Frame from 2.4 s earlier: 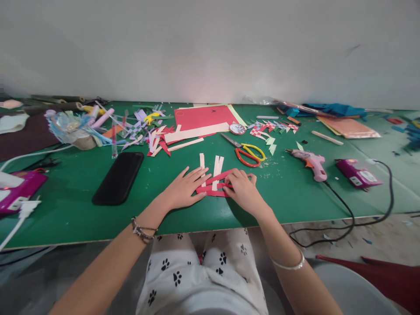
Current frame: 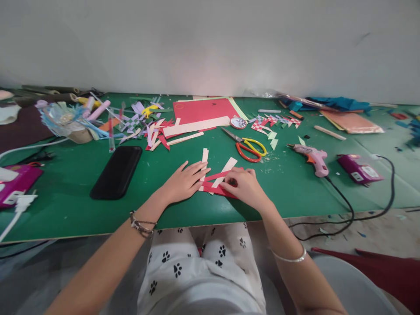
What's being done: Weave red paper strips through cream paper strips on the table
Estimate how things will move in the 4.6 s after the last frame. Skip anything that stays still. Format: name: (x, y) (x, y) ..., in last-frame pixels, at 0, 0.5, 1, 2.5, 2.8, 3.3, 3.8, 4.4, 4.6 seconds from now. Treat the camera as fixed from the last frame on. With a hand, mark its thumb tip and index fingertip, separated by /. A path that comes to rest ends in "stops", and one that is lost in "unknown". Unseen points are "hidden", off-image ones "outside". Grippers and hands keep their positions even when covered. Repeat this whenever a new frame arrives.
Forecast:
left hand: (201, 181)/(210, 172) (201, 182)/(210, 170) (206, 181)/(215, 170) (213, 196)/(211, 174) (211, 193)/(206, 173) (211, 195)/(206, 175) (209, 194)/(207, 176) (204, 193)/(206, 176) (202, 191)/(206, 173)
right hand: (225, 180)/(228, 186) (223, 168)/(224, 160) (225, 164)/(219, 163) (225, 169)/(221, 166) (223, 169)/(221, 168) (212, 165)/(211, 161) (214, 159)/(210, 154) stops

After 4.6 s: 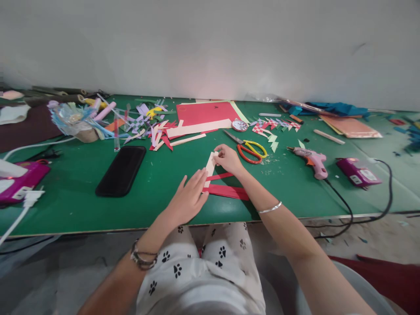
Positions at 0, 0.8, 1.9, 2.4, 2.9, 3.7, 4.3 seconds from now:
left hand: (204, 190)/(208, 173) (212, 227)/(207, 191) (225, 215)/(210, 188) (225, 215)/(209, 189) (207, 194)/(209, 172) (211, 192)/(210, 180) (202, 193)/(206, 183)
right hand: (215, 158)/(215, 153) (221, 175)/(222, 172) (219, 172)/(224, 178) (220, 174)/(224, 178) (223, 172)/(224, 173) (222, 187)/(219, 188) (221, 186)/(221, 178)

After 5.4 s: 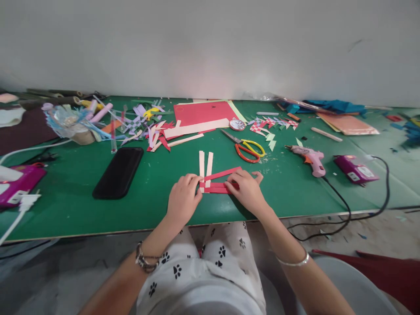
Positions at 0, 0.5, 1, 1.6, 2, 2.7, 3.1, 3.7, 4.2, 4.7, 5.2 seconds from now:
left hand: (197, 190)/(202, 182) (196, 189)/(204, 184) (196, 189)/(202, 180) (199, 189)/(201, 185) (201, 189)/(202, 189) (200, 189)/(203, 188) (197, 188)/(201, 183) (208, 208)/(200, 188) (206, 210)/(201, 192) (206, 198)/(201, 184) (201, 197)/(200, 185)
right hand: (228, 180)/(229, 187) (209, 191)/(209, 175) (210, 192)/(210, 181) (210, 194)/(210, 183) (207, 190)/(208, 184) (208, 189)/(206, 184) (206, 191)/(205, 185) (206, 190)/(206, 185) (208, 191)/(208, 185) (207, 192)/(208, 182) (211, 193)/(209, 181)

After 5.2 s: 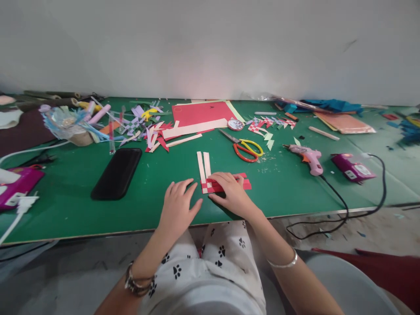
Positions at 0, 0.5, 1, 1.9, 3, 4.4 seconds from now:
woven red and cream paper strips: (209, 183) (211, 182) (215, 180) (217, 179) (218, 179) (221, 178)
left hand: (200, 197)/(199, 185) (208, 199)/(202, 182) (209, 197)/(204, 182) (217, 180)/(215, 166) (213, 184)/(210, 165) (218, 216)/(219, 187)
right hand: (210, 193)/(208, 181) (212, 191)/(208, 180) (217, 187)/(212, 176) (224, 176)/(221, 176) (226, 175)/(228, 177) (237, 178)/(242, 168)

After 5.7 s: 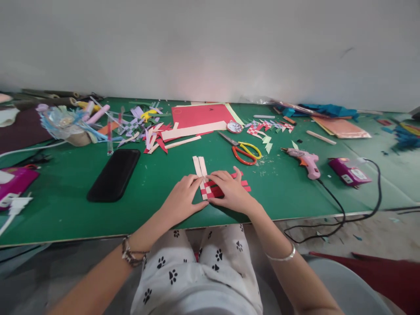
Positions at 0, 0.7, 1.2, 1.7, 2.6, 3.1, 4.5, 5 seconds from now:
left hand: (206, 200)/(206, 181) (208, 195)/(206, 182) (208, 192)/(208, 177) (208, 192)/(208, 176) (206, 192)/(204, 175) (205, 193)/(203, 174) (206, 232)/(212, 194) (208, 231)/(214, 194)
right hand: (209, 196)/(205, 181) (211, 194)/(206, 186) (217, 183)/(206, 181) (217, 184)/(210, 185) (217, 184)/(211, 186) (217, 184)/(210, 187) (219, 184)/(211, 188) (201, 153)/(195, 155)

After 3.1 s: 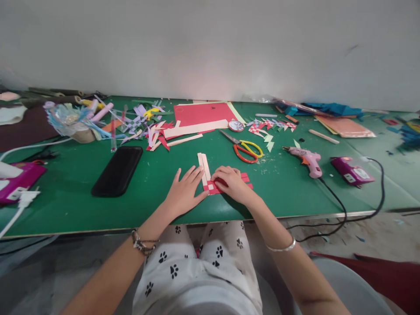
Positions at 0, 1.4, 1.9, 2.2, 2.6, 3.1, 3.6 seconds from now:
woven red and cream paper strips: (211, 184) (213, 184) (217, 183) (212, 185) (211, 183) (216, 182) (209, 172)
folded cream paper strip: (185, 140) (185, 140) (185, 140) (180, 143) (184, 142) (185, 140) (217, 134)
left hand: (206, 191)/(204, 172) (206, 228)/(213, 192) (208, 227)/(215, 191) (209, 229)/(214, 190) (208, 225)/(214, 190) (206, 221)/(214, 191) (186, 196)/(202, 175)
right hand: (217, 181)/(211, 184) (220, 181)/(211, 186) (203, 150)/(197, 153) (176, 143)/(173, 140) (179, 142)/(178, 142) (179, 141)/(180, 142) (211, 131)/(212, 131)

